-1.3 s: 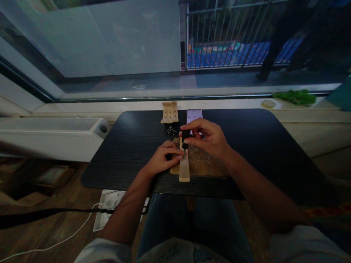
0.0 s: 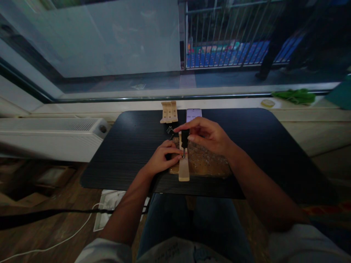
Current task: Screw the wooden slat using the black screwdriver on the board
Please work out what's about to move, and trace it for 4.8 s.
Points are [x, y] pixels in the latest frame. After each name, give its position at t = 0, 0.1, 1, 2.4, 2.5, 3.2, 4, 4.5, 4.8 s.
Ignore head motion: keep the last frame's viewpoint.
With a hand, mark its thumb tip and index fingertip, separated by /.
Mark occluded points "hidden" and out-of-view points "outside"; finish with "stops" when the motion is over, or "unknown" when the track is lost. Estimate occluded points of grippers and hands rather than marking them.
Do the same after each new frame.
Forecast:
right hand: [187, 138]/[180, 130] [187, 139]/[181, 130] [181, 143]/[179, 130] [184, 141]/[180, 130] [183, 140]/[180, 128] [180, 142]/[180, 131] [184, 139]/[178, 130] [181, 141]/[178, 131] [181, 141]/[179, 131]

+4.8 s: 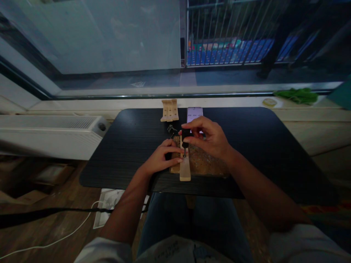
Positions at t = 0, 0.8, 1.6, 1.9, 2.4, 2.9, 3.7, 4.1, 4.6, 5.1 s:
left hand: [182, 161]/[186, 153] [182, 169]/[185, 153] [182, 166]/[186, 152] [182, 164]/[186, 153] [182, 160]/[186, 153] stops

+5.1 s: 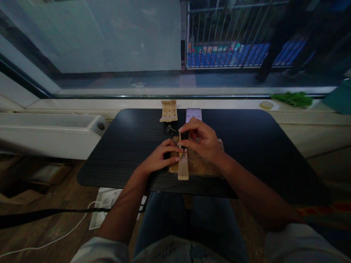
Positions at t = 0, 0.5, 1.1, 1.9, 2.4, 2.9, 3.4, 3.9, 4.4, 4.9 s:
right hand: [177, 142]/[178, 133] [185, 137]/[177, 130] [181, 139]/[176, 129] [179, 140]/[180, 130] [185, 137]/[175, 130] [184, 137]/[176, 129] [183, 137]/[176, 128] [181, 140]/[179, 127] [180, 143]/[180, 128] [180, 143]/[181, 133]

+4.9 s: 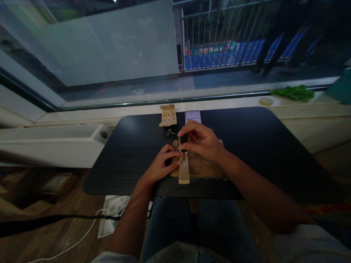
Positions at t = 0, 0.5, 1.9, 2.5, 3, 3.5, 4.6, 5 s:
right hand: [178, 148]/[178, 137] [183, 141]/[174, 135] [178, 146]/[171, 138] [176, 145]/[173, 137] [176, 146]/[176, 136] [175, 146]/[176, 138] [181, 146]/[173, 136] [180, 148]/[170, 138]

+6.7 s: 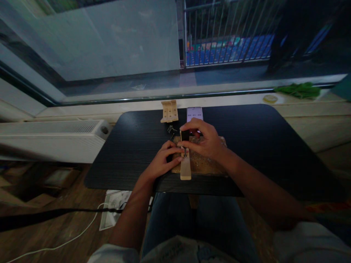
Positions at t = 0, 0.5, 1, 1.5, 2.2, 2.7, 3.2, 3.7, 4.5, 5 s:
right hand: [178, 144]/[180, 133] [185, 139]/[176, 132] [185, 137]/[181, 129] [184, 141]/[175, 130] [179, 141]/[178, 130] [179, 141]/[179, 129] [179, 142]/[178, 130] [184, 141]/[176, 132] [180, 141]/[178, 131] [178, 140]/[180, 129]

